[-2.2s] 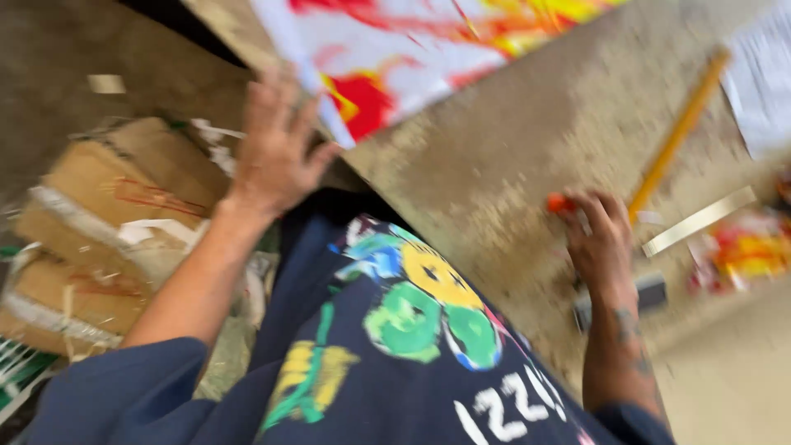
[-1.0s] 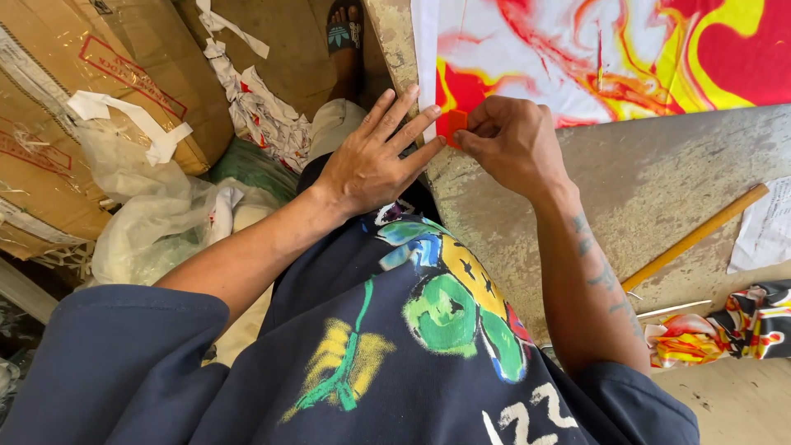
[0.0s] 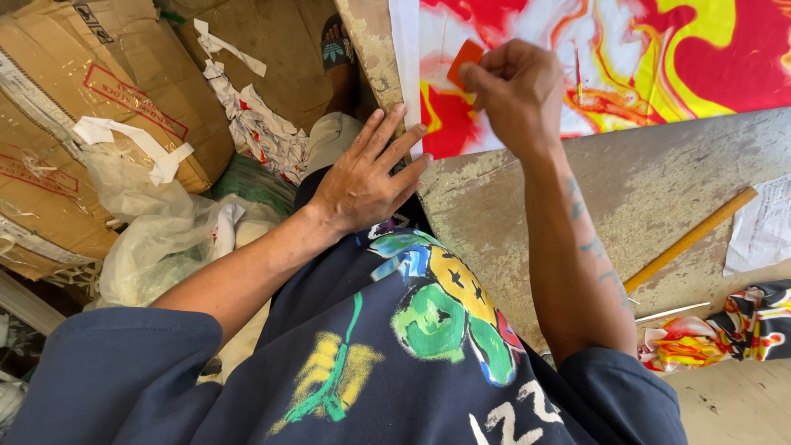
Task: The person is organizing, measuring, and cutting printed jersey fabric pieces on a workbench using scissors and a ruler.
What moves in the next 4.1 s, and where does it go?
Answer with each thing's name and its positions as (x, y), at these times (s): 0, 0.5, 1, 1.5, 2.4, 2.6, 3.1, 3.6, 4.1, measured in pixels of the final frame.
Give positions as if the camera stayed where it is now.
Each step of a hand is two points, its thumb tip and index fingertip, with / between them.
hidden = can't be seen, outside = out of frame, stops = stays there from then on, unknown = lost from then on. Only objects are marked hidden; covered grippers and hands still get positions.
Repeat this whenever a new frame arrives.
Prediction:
orange tailor's chalk: (465, 62) (475, 54) (508, 162) (531, 235) stops
large metal scissors: (665, 314) (665, 314) (665, 314) (665, 314) (533, 324) (471, 304) (451, 252) (450, 250) (440, 229)
left hand: (422, 173)/(428, 155) (439, 145)/(430, 120) (442, 98)/(439, 50) (455, 118)/(482, 69) (386, 109)/(389, 51) (406, 120)/(406, 27) (418, 133)/(408, 26) stops
right hand: (464, 76)/(472, 81) (469, 56)/(480, 67) outside (542, 256)/(553, 254) (469, 356)/(497, 310) (449, 348)/(455, 300) (426, 296)/(443, 252) (419, 295)/(441, 250) (396, 283)/(433, 241)

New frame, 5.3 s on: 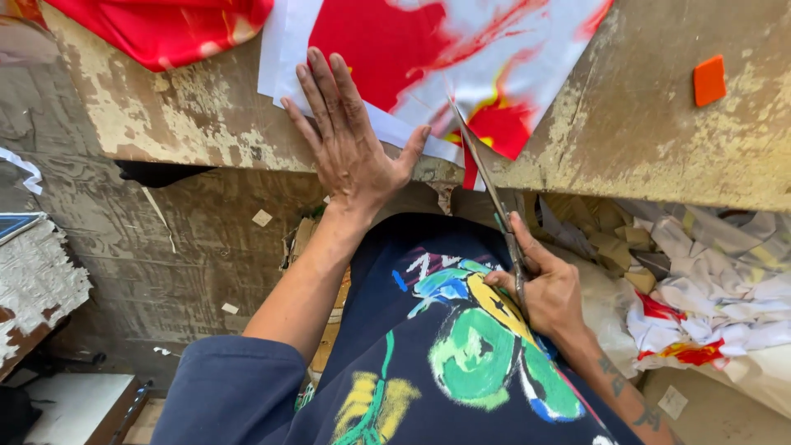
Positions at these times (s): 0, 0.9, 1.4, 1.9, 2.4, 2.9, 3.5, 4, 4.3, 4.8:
large metal scissors: (497, 204) (479, 123) (484, 102) (472, 76) (677, 242) (546, 264) (429, 124) (445, 101) (484, 35) outside
narrow red and yellow marbled fabric panel: (476, 49) (476, 49) (476, 49) (476, 49) outside outside stops
left hand: (430, 117)/(334, 62) (444, 110)/(346, 59) (440, 115)/(348, 57) (416, 119)/(326, 51) (559, 163)/(607, 76) (419, 122)/(433, 80) outside outside outside outside
right hand: (484, 275)/(513, 213) (499, 199)/(503, 149) (513, 159)/(503, 111) (506, 132)/(497, 90) (661, 313)/(659, 241) (531, 325)/(535, 264) (408, 180)/(426, 154) (384, 164)/(442, 140) (436, 111)/(470, 86) (481, 19)/outside

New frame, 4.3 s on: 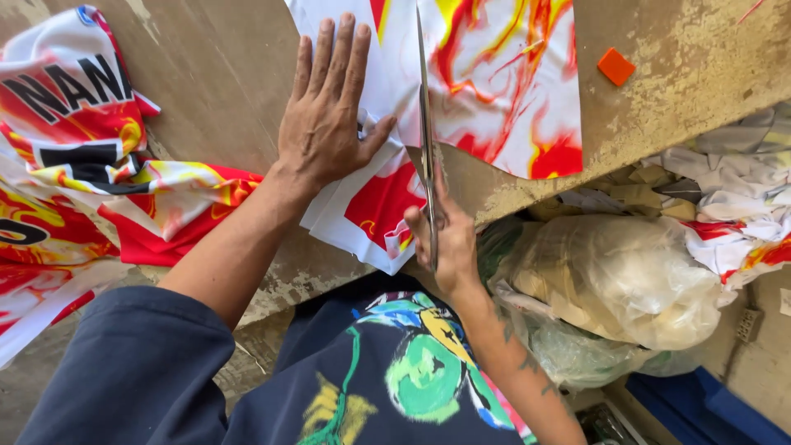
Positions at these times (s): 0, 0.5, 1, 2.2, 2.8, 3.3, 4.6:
large metal scissors: (428, 155) (424, 101) (420, 27) outside outside outside outside
long white and red fabric offcut: hidden hidden hidden outside outside outside (236, 127)
left hand: (399, 116)/(364, 37) (397, 118)/(359, 33) (377, 0)/outside outside outside outside (287, 113)/(249, 75)
right hand: (422, 209)/(437, 173) (421, 141)/(427, 112) (419, 78)/(428, 39) outside outside outside outside/(388, 5)

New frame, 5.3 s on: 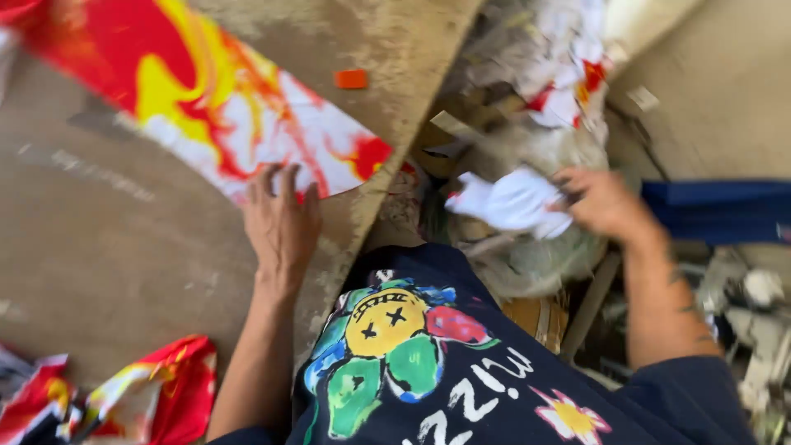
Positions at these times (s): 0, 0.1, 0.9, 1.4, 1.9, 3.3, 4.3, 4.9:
large metal scissors: (525, 167) (640, 141) outside outside outside (413, 60) (368, 98) (342, 94)
narrow red and yellow marbled fabric panel: (173, 87) (191, 87) (239, 288) (267, 305) (227, 208) (249, 248) stops
long white and red fabric offcut: (513, 201) (605, 172) hidden hidden hidden hidden hidden hidden
left hand: (311, 189)/(298, 169) (316, 180)/(297, 152) (266, 299)/(246, 307) (162, 214)/(142, 209) (263, 254)/(213, 280) (286, 105)/(237, 96) (294, 156)/(241, 179) (293, 155)/(239, 179)
right hand: (555, 209)/(555, 192) (633, 181)/(649, 164) (373, 56)/(355, 14) (404, 44)/(382, 10) (376, 10)/outside (455, 78)/(419, 54) (413, 119)/(381, 92) (391, 124)/(359, 93)

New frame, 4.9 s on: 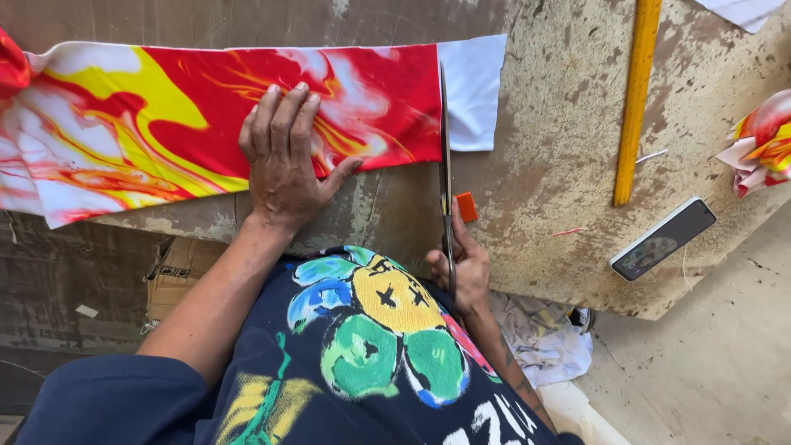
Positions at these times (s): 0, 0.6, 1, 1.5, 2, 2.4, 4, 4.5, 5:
large metal scissors: (446, 198) (446, 180) (582, 174) (592, 180) stops
narrow red and yellow marbled fabric panel: (222, 124) (222, 124) (198, 130) (374, 117) (356, 54) (394, 18) outside stops
jersey piece lettered NANA: (12, 64) (12, 64) (12, 64) outside hidden hidden hidden hidden hidden
left hand: (363, 161)/(315, 102) (362, 159)/(315, 100) (373, 151)/(324, 86) outside unknown
right hand: (424, 261)/(452, 211) (424, 233)/(455, 188) (526, 216)/(577, 187) (415, 161)/(477, 98) (320, 52)/outside (340, 41)/outside unknown

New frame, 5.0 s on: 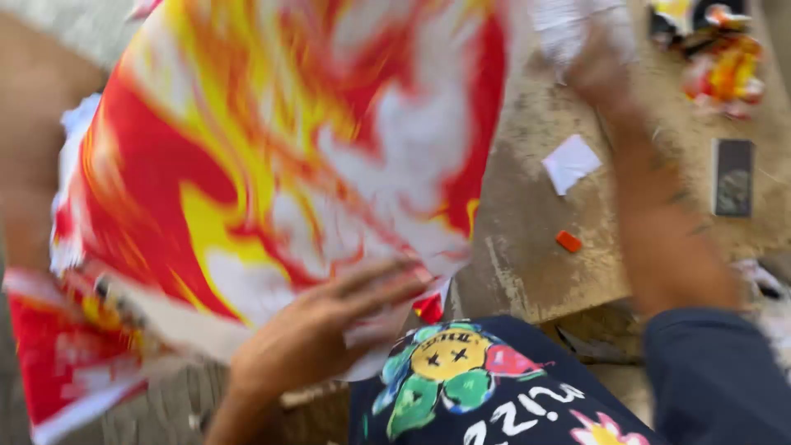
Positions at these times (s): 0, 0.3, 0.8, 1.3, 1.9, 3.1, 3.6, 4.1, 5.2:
large metal scissors: (619, 186) (619, 186) (619, 186) (626, 170) (660, 140) stops
yellow wooden ruler: (612, 132) (612, 132) (612, 132) (629, 106) (674, 84) stops
white paper list: (575, 27) (575, 27) (575, 27) (575, 27) (577, 10) outside hidden hidden outside
narrow red and yellow marbled fabric panel: (430, 307) (430, 307) (430, 307) (430, 307) (430, 307) (430, 307) (430, 307) (430, 307) outside
small white fabric scrap: (571, 163) (571, 163) (628, 240) hidden hidden hidden hidden hidden hidden
large marbled fabric panel with white border: (297, 161) (260, 230) (316, 229) (337, 195) (399, 141) (395, 186) (400, 175) (407, 162) (397, 193)
left hand: (388, 327)/(401, 266) (379, 247)/(365, 208) (384, 231)/(364, 194) (400, 167)/(371, 130) (491, 122)/(478, 84) (562, 265)/(574, 236) (404, 128)/(390, 94) unknown
right hand: (568, 97)/(568, 97) (497, 206)/(517, 181) (630, 224)/(629, 217) (615, 142)/(634, 119) (572, 70)/(590, 42) (466, 7)/outside (572, 115)/(575, 115) (578, 234)/(580, 223) (575, 44)/(595, 33)

